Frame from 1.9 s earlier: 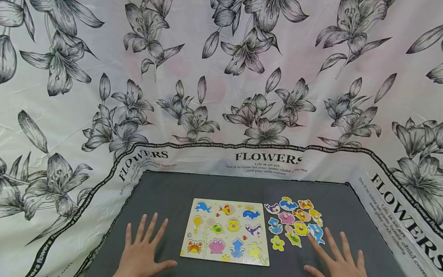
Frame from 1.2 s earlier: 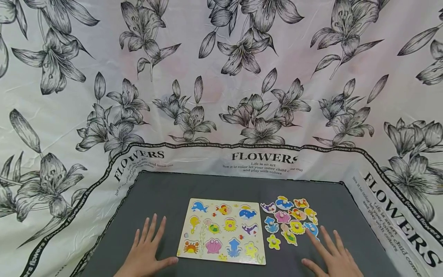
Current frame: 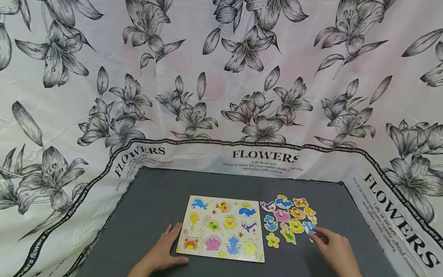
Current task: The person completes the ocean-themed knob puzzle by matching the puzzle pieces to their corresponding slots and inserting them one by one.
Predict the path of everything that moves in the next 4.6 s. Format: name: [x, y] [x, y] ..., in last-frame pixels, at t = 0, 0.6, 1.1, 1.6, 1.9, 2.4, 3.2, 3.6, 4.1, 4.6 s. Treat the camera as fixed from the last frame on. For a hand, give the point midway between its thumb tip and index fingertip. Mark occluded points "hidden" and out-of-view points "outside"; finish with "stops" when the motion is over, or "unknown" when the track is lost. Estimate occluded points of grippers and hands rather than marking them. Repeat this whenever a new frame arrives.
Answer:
light blue whale puzzle piece: [309, 227] [307, 226] [308, 226] [307, 226] [307, 226] [308, 225] [288, 213] [271, 209] [251, 206] [234, 202]
right hand: [312, 231] [311, 227] [313, 226] [313, 227] [313, 226] [316, 224] [294, 212] [276, 208] [256, 205] [238, 202]

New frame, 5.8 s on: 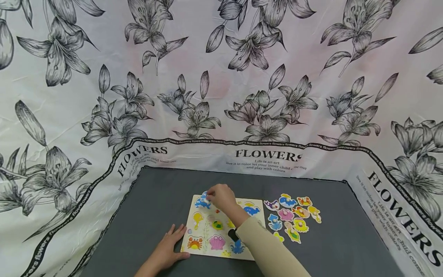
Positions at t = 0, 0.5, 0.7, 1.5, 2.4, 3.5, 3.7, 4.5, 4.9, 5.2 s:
light blue whale puzzle piece: [205, 196] [200, 201] [199, 202] [198, 204] [202, 203] stops
right hand: [211, 196] [205, 198] [204, 199] [204, 201] [209, 197] [235, 193] [240, 193] [268, 193] [285, 197] [295, 199]

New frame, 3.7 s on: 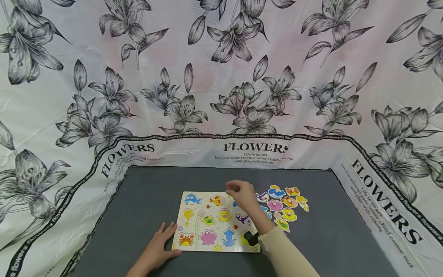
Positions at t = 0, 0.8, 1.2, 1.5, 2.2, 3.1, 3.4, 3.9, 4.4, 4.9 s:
orange and yellow fish puzzle piece: [290, 202] [290, 202] [289, 201] [289, 201] [288, 200] [284, 195] [275, 191] [256, 189] [242, 190] [231, 190]
right hand: [229, 187] [257, 185] [274, 188] [284, 190] [291, 199] [287, 194] [279, 191] [262, 188] [246, 189] [237, 189]

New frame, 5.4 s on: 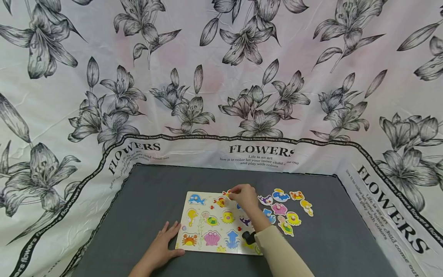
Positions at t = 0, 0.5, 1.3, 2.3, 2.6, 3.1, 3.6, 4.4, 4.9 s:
orange and yellow fish puzzle piece: [228, 194] [222, 197] [219, 202] stops
right hand: [233, 193] [227, 195] [224, 200] [231, 193] [237, 190] [253, 187] [268, 185] [282, 190] [283, 192]

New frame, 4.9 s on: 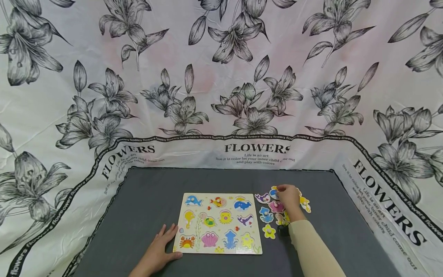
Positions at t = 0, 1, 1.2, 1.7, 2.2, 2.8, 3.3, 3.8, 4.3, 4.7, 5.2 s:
blue dolphin puzzle piece with yellow ring: [275, 193] [273, 189] [270, 188] [259, 190] [250, 192] [243, 199] [240, 203] stops
right hand: [280, 190] [278, 186] [274, 185] [264, 188] [255, 190] [248, 197] [244, 200] [243, 203] [243, 203] [242, 203] [246, 196]

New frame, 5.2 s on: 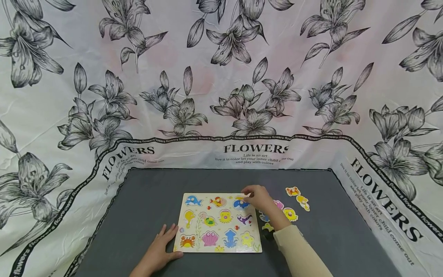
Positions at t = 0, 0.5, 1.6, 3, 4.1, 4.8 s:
yellow seahorse puzzle piece: [302, 202] [302, 202] [301, 200] [286, 196] [256, 198] [240, 198]
right hand: [246, 195] [262, 192] [304, 198] [287, 195] [257, 196] [240, 197]

